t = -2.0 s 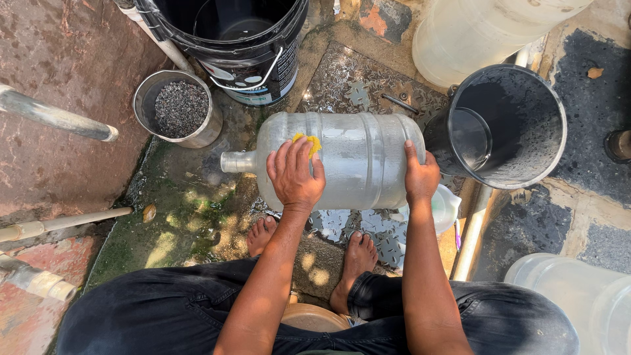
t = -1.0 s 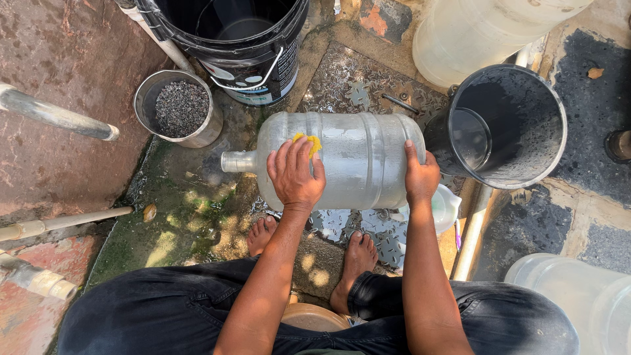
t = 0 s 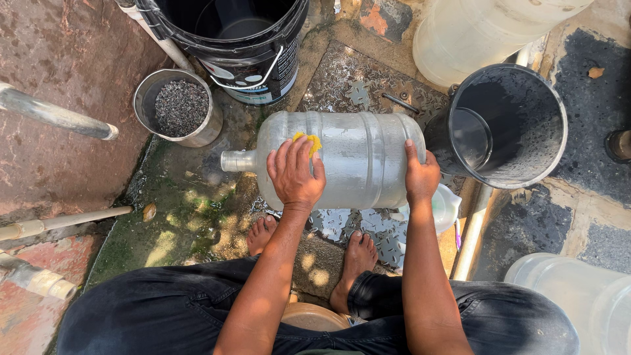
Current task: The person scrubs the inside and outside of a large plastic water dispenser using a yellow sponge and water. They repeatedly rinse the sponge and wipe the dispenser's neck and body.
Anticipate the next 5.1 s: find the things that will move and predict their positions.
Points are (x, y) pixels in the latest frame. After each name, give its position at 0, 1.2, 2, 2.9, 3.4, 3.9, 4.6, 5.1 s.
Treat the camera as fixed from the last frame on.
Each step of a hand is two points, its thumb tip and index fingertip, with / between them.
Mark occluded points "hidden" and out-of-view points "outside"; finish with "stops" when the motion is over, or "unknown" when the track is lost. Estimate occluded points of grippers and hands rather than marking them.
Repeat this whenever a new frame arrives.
large clear plastic water jug: (335, 161) (337, 162) (336, 161) (331, 153) (339, 158) (332, 148) stops
yellow sponge: (307, 145) (311, 141) (354, 133) (276, 129) (346, 146) (312, 135) stops
left hand: (315, 156)/(308, 142) (329, 156)/(312, 133) (379, 164)/(364, 128) (312, 137)/(279, 119) (367, 181)/(361, 143) (312, 147)/(297, 122) (297, 149)/(283, 130) (299, 149)/(285, 131)
right hand: (409, 142)/(413, 149) (398, 158)/(381, 161) (415, 167)/(429, 160) (405, 177)/(424, 168) (413, 132)/(421, 136) (408, 151)/(416, 150) stops

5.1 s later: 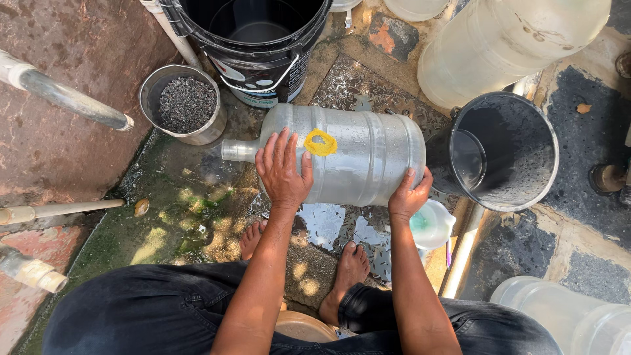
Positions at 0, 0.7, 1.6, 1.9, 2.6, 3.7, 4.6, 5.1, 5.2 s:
yellow sponge: (320, 143) (320, 143) (320, 143) (316, 135) (400, 139) (395, 139) (396, 140) (399, 146) (398, 151)
left hand: (306, 154)/(294, 135) (306, 154)/(294, 135) (307, 155)/(295, 136) (305, 154)/(294, 136) (305, 157)/(295, 139) (305, 158)/(295, 140) (305, 159)/(295, 141) (307, 167)/(297, 151) (309, 174)/(298, 159)
right hand: (411, 168)/(420, 167) (412, 169)/(421, 167) (360, 161)/(369, 140) (302, 160)/(310, 130) (377, 147)/(390, 129) (372, 151)/(390, 132) (375, 153)/(390, 136) (375, 158)/(394, 141) (383, 161)/(394, 147)

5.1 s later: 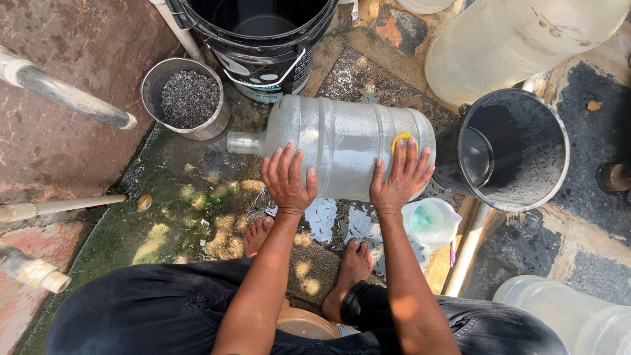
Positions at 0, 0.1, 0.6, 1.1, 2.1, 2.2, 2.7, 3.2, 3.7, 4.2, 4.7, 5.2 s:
large clear plastic water jug: (344, 149) (346, 148) (350, 159) (348, 165) (351, 169) (349, 169) (353, 169) (348, 168) (334, 151) (336, 155) (339, 164) (332, 171)
yellow sponge: (404, 145) (403, 150) (425, 214) (315, 136) (338, 136) (299, 139) (428, 152) (423, 150) (289, 151) (284, 142) (296, 143) (404, 141)
left hand: (310, 167)/(300, 150) (312, 174)/(301, 158) (306, 144)/(288, 126) (297, 151)/(282, 135) (286, 172)/(275, 156) (295, 172)/(271, 163) (251, 162)/(251, 159) (253, 140)/(258, 143) (240, 158)/(240, 164) (242, 172)/(235, 176) (241, 177)/(235, 179) (235, 178)/(219, 184)
right hand: (380, 158)/(399, 140) (388, 161)/(399, 147) (425, 210)/(426, 210) (310, 169)/(323, 143) (301, 158)/(328, 125) (277, 172)/(290, 136) (405, 157)/(425, 147) (402, 153)/(422, 143) (275, 189)/(284, 151) (269, 178)/(281, 143) (268, 181)/(283, 146) (397, 150)/(408, 134)

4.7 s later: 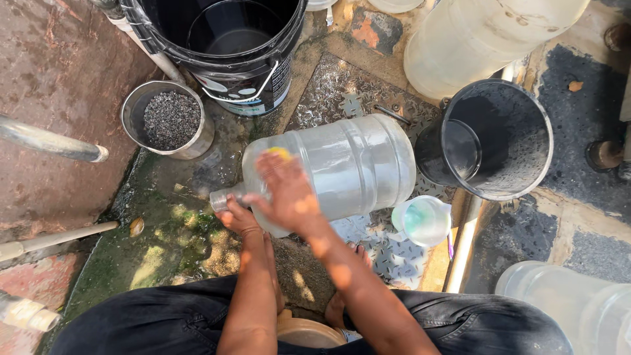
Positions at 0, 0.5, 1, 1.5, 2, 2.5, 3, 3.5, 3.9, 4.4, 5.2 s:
yellow sponge: (278, 158) (385, 145) (395, 146) stops
left hand: (228, 195)/(223, 197) (222, 196)/(208, 203) (234, 154)/(205, 159) (266, 152)/(249, 145) (265, 152)/(249, 145) (265, 152)/(249, 145) (265, 152)/(249, 145) (266, 155)/(248, 147) (362, 204)/(356, 184) (398, 211)/(402, 193) (345, 177)/(336, 158)
right hand: (253, 199)/(265, 162) (378, 155)/(388, 138) (384, 157)/(394, 142) stops

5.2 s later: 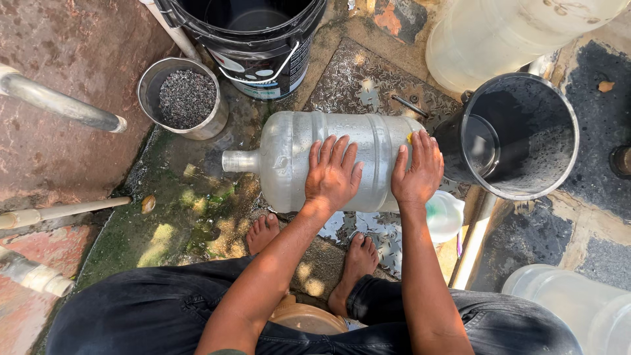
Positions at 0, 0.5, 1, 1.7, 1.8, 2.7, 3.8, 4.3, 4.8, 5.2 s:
yellow sponge: (413, 139) (413, 139) (413, 139) (413, 140) (413, 139) (413, 140) (413, 139) (393, 136) (395, 162) (352, 156)
left hand: (360, 165)/(352, 145) (359, 165)/(351, 144) (358, 165)/(351, 145) (359, 165)/(352, 145) (359, 166)/(352, 145) (359, 166)/(351, 145) (359, 166)/(351, 145) (276, 140)/(256, 132) (272, 134)/(262, 133) (278, 137)/(269, 137)
right hand: (403, 148)/(414, 133) (403, 147)/(414, 133) (404, 147)/(414, 134) (405, 147)/(413, 134) (405, 148)/(414, 134) (405, 147)/(414, 134) (406, 148)/(417, 135) (363, 148)/(383, 126) (404, 182)/(400, 167) (426, 209)/(426, 208)

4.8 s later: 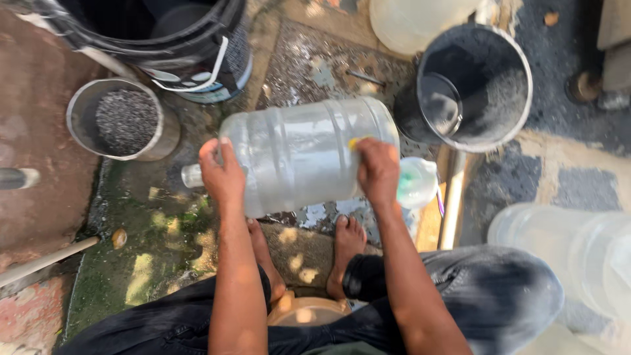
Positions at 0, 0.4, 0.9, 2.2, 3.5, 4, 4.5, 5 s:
large clear plastic water jug: (304, 156) (310, 165) (305, 158) (355, 144) (271, 166) (289, 164) (338, 165) (338, 127)
yellow sponge: (356, 145) (311, 148) (247, 152) (379, 181) (294, 118) (318, 117) (361, 88) (402, 166)
left hand: (225, 142)/(217, 142) (233, 144)/(224, 145) (217, 148)/(218, 148) (417, 116)/(408, 81) (170, 180)/(146, 144) (227, 151)/(199, 126) (354, 153)/(330, 124) (373, 115)/(363, 80)
right hand: (369, 162)/(362, 149) (400, 182)/(400, 181) (248, 184)/(250, 149) (355, 196)/(376, 170) (302, 176)/(298, 130) (301, 163)/(322, 116) (345, 127)/(346, 93) (405, 165)/(403, 164)

